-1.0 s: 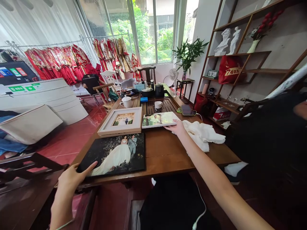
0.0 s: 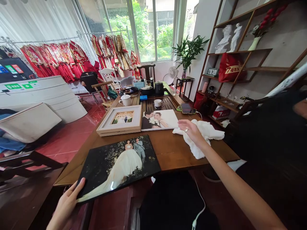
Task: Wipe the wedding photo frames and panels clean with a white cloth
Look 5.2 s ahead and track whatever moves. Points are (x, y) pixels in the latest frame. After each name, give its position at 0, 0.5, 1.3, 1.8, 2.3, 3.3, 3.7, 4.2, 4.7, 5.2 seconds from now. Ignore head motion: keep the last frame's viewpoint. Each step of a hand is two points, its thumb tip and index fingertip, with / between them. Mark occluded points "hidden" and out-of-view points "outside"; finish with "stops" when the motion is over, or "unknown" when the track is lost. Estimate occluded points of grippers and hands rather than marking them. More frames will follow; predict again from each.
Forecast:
dark wedding photo panel: (120, 165) (151, 153) (167, 143) (173, 143) (175, 146) stops
white cloth: (201, 135) (200, 130) (202, 135) (195, 133) (196, 138) (191, 139) (189, 147) (193, 134) (181, 156) (189, 137)
left hand: (86, 178)/(88, 174) (126, 160)/(125, 159) (143, 147)/(141, 144) (150, 148)/(146, 145) (146, 142)/(145, 139) (146, 141)/(147, 135) stops
right hand: (179, 124)/(179, 121) (206, 134)/(206, 127) (211, 143)/(205, 129) (202, 138)/(196, 128) (202, 142)/(197, 133) (191, 143)/(185, 135) (188, 153)/(177, 141) (189, 136)/(184, 129) (184, 166)/(172, 156) (181, 139)/(177, 132)

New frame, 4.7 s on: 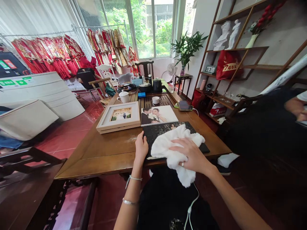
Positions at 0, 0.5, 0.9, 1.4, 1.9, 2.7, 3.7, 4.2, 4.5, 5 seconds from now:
white cloth: (177, 149) (185, 132) (166, 146) (187, 135) (164, 146) (157, 133) (193, 129) (195, 143) (195, 143) (188, 134)
right hand: (180, 160)/(169, 150) (177, 135)/(174, 128) (165, 155)/(158, 147) (179, 137)/(177, 131) (164, 157)/(156, 149) (153, 144)/(143, 134) (185, 130)/(180, 124) (195, 149)/(183, 140) (196, 148)/(183, 140) (185, 138)/(177, 131)

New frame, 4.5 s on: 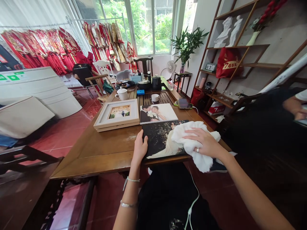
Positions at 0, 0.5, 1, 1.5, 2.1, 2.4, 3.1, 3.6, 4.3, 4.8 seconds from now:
white cloth: (195, 141) (187, 132) (183, 136) (165, 138) (180, 131) (164, 129) (181, 133) (158, 134) (168, 134) (167, 155)
left hand: (146, 136)/(145, 129) (146, 136)/(145, 129) (146, 136)/(145, 129) (146, 137)/(146, 130) (146, 136)/(146, 129) (146, 137)/(146, 130) (146, 136)/(146, 129) (140, 132)/(146, 134) (141, 133)/(146, 128) (144, 133)/(146, 130)
right hand: (196, 147)/(183, 139) (184, 137)/(176, 129) (181, 143)/(171, 134) (161, 148)/(153, 138) (175, 136)/(168, 128) (158, 135)/(153, 128) (176, 140)/(168, 131) (155, 145)/(145, 136) (164, 143)/(156, 134) (173, 168)/(155, 163)

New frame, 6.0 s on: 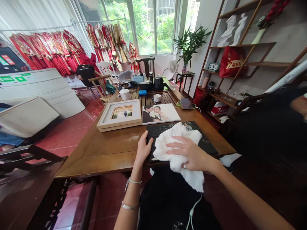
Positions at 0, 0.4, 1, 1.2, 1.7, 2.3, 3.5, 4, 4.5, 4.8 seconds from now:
white cloth: (178, 151) (196, 129) (205, 146) (204, 143) (194, 125) (204, 144) (188, 129) (177, 145) (180, 131) (170, 128)
right hand: (183, 161)/(167, 154) (191, 132)/(184, 125) (205, 152)/(191, 142) (203, 149)/(191, 139) (190, 128)/(183, 121) (205, 149)/(191, 140) (181, 132)/(175, 125) (175, 154)/(164, 145) (174, 136)/(168, 129) (163, 132)/(159, 126)

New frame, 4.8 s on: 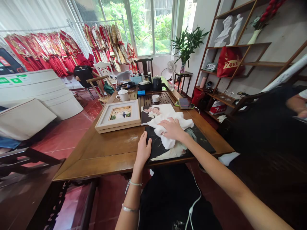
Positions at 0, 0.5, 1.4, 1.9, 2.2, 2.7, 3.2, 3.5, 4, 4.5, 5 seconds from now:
white cloth: (169, 128) (177, 145) (160, 141) (194, 139) (195, 127) (203, 143) (194, 127) (193, 124) (202, 145) (187, 129) (191, 144)
right hand: (162, 133)/(158, 126) (172, 156)/(163, 146) (160, 153)/(149, 148) (190, 145)/(179, 136) (189, 128)/(183, 121) (202, 149)/(189, 141) (190, 130)/(183, 123) (187, 128)/(182, 122) (201, 151)/(187, 142) (182, 133)/(175, 127) (190, 151)/(178, 143)

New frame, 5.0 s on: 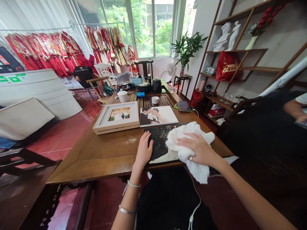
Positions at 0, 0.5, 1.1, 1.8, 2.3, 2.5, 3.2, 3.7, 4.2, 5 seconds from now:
white cloth: (189, 147) (181, 135) (181, 138) (175, 147) (176, 137) (171, 132) (168, 141) (164, 134) (164, 158) (187, 134)
right hand: (189, 154)/(177, 146) (178, 142)/(169, 135) (178, 144)/(169, 138) (168, 157)/(162, 143) (167, 143)/(164, 134) (161, 135)/(159, 128) (159, 149)/(155, 138) (156, 142)/(148, 133) (161, 175)/(147, 167) (177, 136)/(175, 125)

